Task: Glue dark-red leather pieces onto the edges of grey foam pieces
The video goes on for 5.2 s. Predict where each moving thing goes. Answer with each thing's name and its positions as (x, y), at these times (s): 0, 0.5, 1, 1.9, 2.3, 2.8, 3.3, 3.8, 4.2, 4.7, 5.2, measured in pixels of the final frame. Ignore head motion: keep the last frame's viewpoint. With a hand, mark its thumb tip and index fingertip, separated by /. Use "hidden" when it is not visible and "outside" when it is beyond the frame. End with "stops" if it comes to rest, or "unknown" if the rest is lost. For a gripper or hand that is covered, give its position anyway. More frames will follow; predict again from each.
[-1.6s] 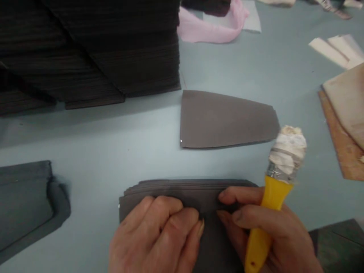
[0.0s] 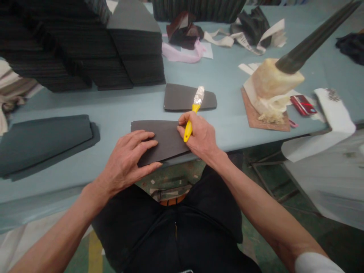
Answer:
yellow-handled glue brush: (194, 114) (188, 108) (168, 114) (168, 115) (168, 115) (168, 114) (168, 114) (168, 115) (168, 115) (183, 116) (170, 115)
left hand: (158, 163)/(156, 144) (158, 162)/(157, 144) (160, 162)/(158, 142) (160, 161)/(158, 142) (160, 161)/(159, 140) (160, 163)/(158, 140) (149, 166)/(144, 139) (149, 168)/(142, 140) (148, 166)/(142, 141) (142, 162)/(141, 143) (140, 158)/(139, 143)
right hand: (181, 128)/(180, 123) (175, 123)/(175, 121) (156, 128)/(158, 120) (156, 127)/(158, 120) (156, 127)/(158, 120) (155, 127)/(158, 120) (156, 130)/(158, 121) (155, 130)/(158, 121) (156, 131)/(158, 121) (168, 134)/(170, 125) (159, 128)/(162, 121)

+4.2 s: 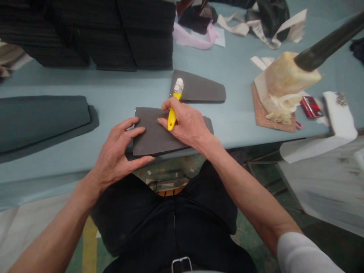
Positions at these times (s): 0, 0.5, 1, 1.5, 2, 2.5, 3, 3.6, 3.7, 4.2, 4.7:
yellow-handled glue brush: (175, 104) (192, 107) (177, 104) (176, 108) (183, 111) (191, 111) (189, 115) (195, 115) stops
left hand: (150, 157)/(145, 130) (145, 153)/(144, 132) (142, 148)/(142, 132) (159, 126)/(161, 108) (168, 129)/(162, 111) (166, 128)/(159, 111) (168, 129)/(160, 112) (183, 134)/(175, 112) (184, 134)/(174, 112) (183, 133)/(173, 113) (175, 125)/(176, 119)
right hand: (161, 120)/(164, 110) (174, 125)/(176, 115) (165, 118)/(167, 110) (167, 117)/(165, 113) (172, 119)/(170, 116) (176, 126)/(175, 119) (179, 127)/(176, 120) (189, 130)/(180, 123) (187, 129)/(181, 123) (189, 127)/(185, 122) (190, 128)/(183, 113)

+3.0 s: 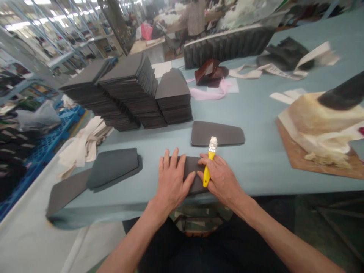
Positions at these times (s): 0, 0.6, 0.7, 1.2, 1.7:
yellow-handled glue brush: (210, 161) (216, 161) (216, 160) (219, 161) (216, 161)
left hand: (192, 173)/(186, 157) (206, 179)/(198, 158) (206, 179)/(197, 158) (205, 179)/(196, 159) (197, 175)/(199, 166)
right hand: (202, 172)/(199, 166) (211, 174)/(203, 167) (210, 172)/(204, 167) (212, 171)/(207, 166) (212, 174)/(205, 159)

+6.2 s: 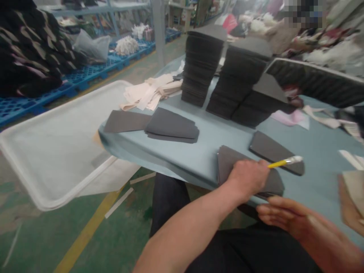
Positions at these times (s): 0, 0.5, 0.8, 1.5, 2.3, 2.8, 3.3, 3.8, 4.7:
yellow-handled glue brush: (280, 163) (280, 161) (272, 160) (281, 162) (264, 160) (270, 167) (269, 166) (267, 169) outside
stack of grey foam pieces: (247, 173) (247, 173) (247, 173) (247, 173) (247, 173) (250, 169) (253, 169) (249, 171) (265, 159)
left hand: (264, 171)/(260, 169) (269, 166)/(257, 168) (268, 164)/(256, 171) (273, 166)/(257, 174) (254, 200)/(255, 173) (227, 181)/(237, 156) (255, 163)/(241, 144) (253, 169)/(235, 154) (247, 160)/(244, 151)

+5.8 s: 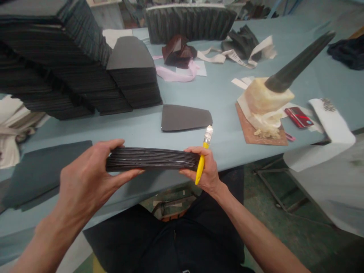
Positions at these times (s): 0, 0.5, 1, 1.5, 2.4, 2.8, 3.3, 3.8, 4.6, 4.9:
yellow-handled glue brush: (204, 154) (202, 156) (201, 155) (201, 156) (198, 158) (198, 159) (198, 158) (228, 124) (201, 69) (186, 17)
stack of grey foam pieces: (154, 159) (155, 159) (150, 156) (159, 159) (156, 159) (160, 160) (161, 161) (156, 137) (114, 93) (97, 45)
left hand: (139, 165)/(123, 143) (127, 166)/(94, 141) (132, 162)/(125, 142) (139, 167)/(125, 150) (140, 164)/(143, 158) (143, 167)/(144, 160) (140, 169)/(143, 162) (120, 158)/(119, 151) (100, 116)/(125, 116) (95, 101)/(124, 103)
right hand: (178, 171)/(190, 152) (178, 171)/(190, 154) (177, 171)/(191, 153) (177, 168)/(191, 153) (177, 170)/(187, 155) (177, 170)/(187, 154) (179, 169)/(188, 155) (184, 135)/(212, 118) (142, 48)/(185, 60) outside/(171, 23)

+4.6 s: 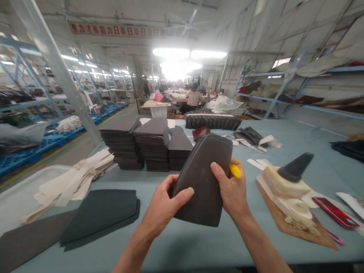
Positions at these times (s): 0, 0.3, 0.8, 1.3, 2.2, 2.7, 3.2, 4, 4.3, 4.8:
yellow-handled glue brush: (235, 171) (227, 149) (205, 121) (197, 119) (192, 123) (202, 133) (218, 148) (238, 227) (237, 228) (238, 230)
stack of grey foam pieces: (203, 180) (199, 161) (187, 135) (183, 134) (181, 136) stops
left hand: (193, 188)/(187, 182) (185, 177)/(185, 173) (186, 149)/(186, 150) (185, 146)/(186, 146) (185, 150)/(185, 150) (190, 160)/(189, 162) (193, 190)/(193, 193) (193, 227)/(191, 222) (195, 224)/(192, 222) (222, 193)/(215, 176)
right hand: (211, 162)/(224, 160) (207, 143)/(217, 144) (189, 120)/(193, 123) (185, 121)/(186, 125) (181, 126)/(183, 128) unknown

